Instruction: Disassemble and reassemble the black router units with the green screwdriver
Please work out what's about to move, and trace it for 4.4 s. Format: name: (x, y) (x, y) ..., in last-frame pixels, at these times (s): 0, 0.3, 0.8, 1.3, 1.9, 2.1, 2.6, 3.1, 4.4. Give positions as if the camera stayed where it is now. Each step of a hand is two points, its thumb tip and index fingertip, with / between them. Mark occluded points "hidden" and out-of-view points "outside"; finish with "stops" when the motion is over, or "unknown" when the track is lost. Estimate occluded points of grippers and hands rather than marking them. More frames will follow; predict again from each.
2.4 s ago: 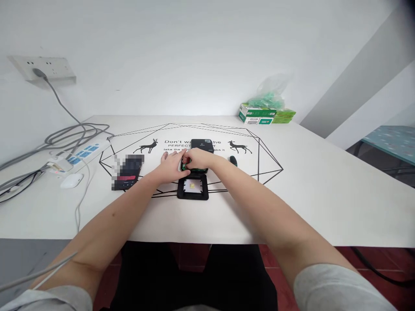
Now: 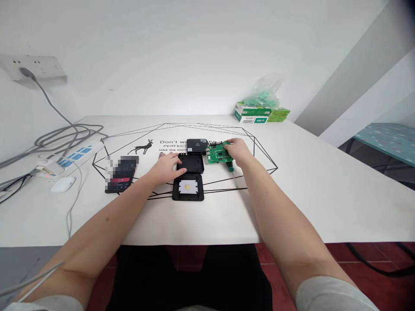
green circuit board: (219, 154) (214, 160) (211, 163) (214, 165) stops
green and black screwdriver: (231, 168) (231, 168) (234, 169) (237, 170) (182, 164) stops
left hand: (184, 169)/(181, 166) (182, 169)/(178, 168) (183, 172)/(181, 162) (180, 198)/(180, 183) (186, 200)/(190, 177) (185, 198)/(190, 179) (187, 198)/(190, 167) stops
right hand: (221, 148)/(221, 144) (220, 156)/(217, 153) (217, 155)/(218, 154) (227, 160)/(231, 156) (187, 151)/(186, 144) (187, 152)/(185, 145) (186, 155)/(184, 147) (185, 156)/(183, 148) (185, 156)/(176, 150)

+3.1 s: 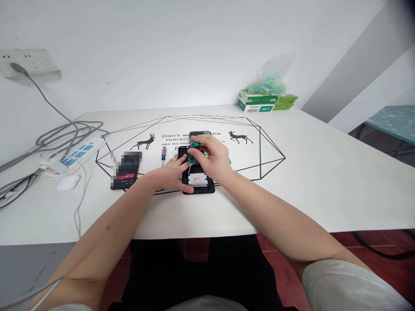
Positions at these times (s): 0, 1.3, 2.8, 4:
right hand: (191, 148)/(188, 141) (191, 149)/(181, 143) (192, 146)/(192, 138) (203, 148)/(189, 140)

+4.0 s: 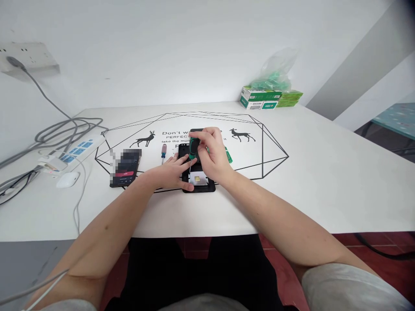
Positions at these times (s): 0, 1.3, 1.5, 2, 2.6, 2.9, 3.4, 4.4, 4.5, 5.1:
green and black screwdriver: (193, 152) (195, 152) (195, 151) (195, 152) (196, 150) (196, 151) (200, 146) (197, 148) (197, 147) (194, 156)
left hand: (196, 190)/(195, 161) (195, 190)/(196, 160) (195, 189)/(196, 160) (196, 189)/(195, 161) (196, 189)/(196, 159) (195, 190)/(196, 160) (193, 184)/(191, 155) (170, 149)/(174, 149) (170, 150)/(175, 147) (188, 187)/(195, 160)
right hand: (203, 146)/(188, 137) (189, 148)/(195, 136) (193, 148)/(195, 134) (205, 143)/(191, 135) (195, 147)/(194, 132) (199, 143)/(189, 129) (202, 138)/(202, 121) (198, 143)/(198, 130) (198, 143)/(197, 130) (193, 152)/(187, 139)

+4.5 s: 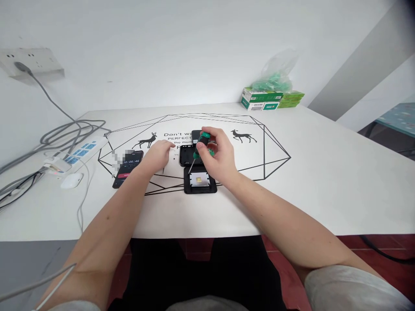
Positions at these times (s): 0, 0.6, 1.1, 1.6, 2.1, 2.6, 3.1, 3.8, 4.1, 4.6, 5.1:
green and black screwdriver: (199, 148) (195, 157) (191, 159) (187, 163) (189, 162) (191, 161) stops
left hand: (171, 151)/(177, 148) (190, 188)/(197, 161) stops
right hand: (200, 144)/(199, 131) (194, 153)/(189, 141) (186, 158)/(185, 144) (190, 159)/(178, 152) (191, 158)/(184, 152) (192, 154)/(182, 146) (192, 155)/(193, 149) (200, 148)/(186, 149) (183, 163)/(192, 151) (201, 151)/(184, 149) (190, 156)/(187, 147)

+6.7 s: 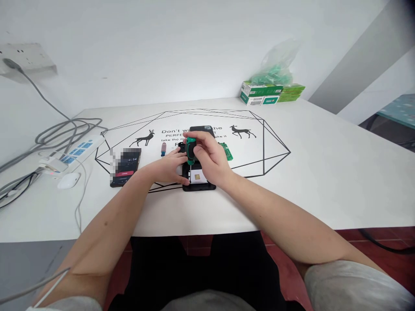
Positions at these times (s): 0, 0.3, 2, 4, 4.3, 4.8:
green and black screwdriver: (191, 155) (193, 154) (202, 147) hidden (205, 137) (209, 136)
left hand: (189, 184)/(193, 160) (188, 184)/(193, 159) (187, 184)/(190, 181) (188, 171)/(186, 172) (175, 154)/(175, 157) (181, 156)/(183, 148)
right hand: (194, 148)/(184, 136) (187, 151)/(187, 136) (197, 140)/(202, 125) unknown

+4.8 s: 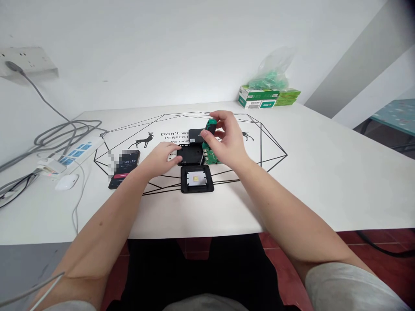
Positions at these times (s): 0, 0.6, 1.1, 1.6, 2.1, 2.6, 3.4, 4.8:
green and black screwdriver: (207, 138) (210, 151) (210, 152) (209, 154) (210, 157) (210, 155) (211, 153) (213, 151)
left hand: (180, 158)/(182, 150) (196, 186)/(195, 175) (200, 186)/(199, 172) (202, 187)/(204, 166) stops
right hand: (202, 133)/(208, 118) (207, 144)/(209, 134) (203, 148)/(205, 137) (199, 152)/(205, 141) (215, 143)/(211, 145) (216, 137)/(211, 139) (221, 131)/(211, 138) (214, 137)/(213, 136)

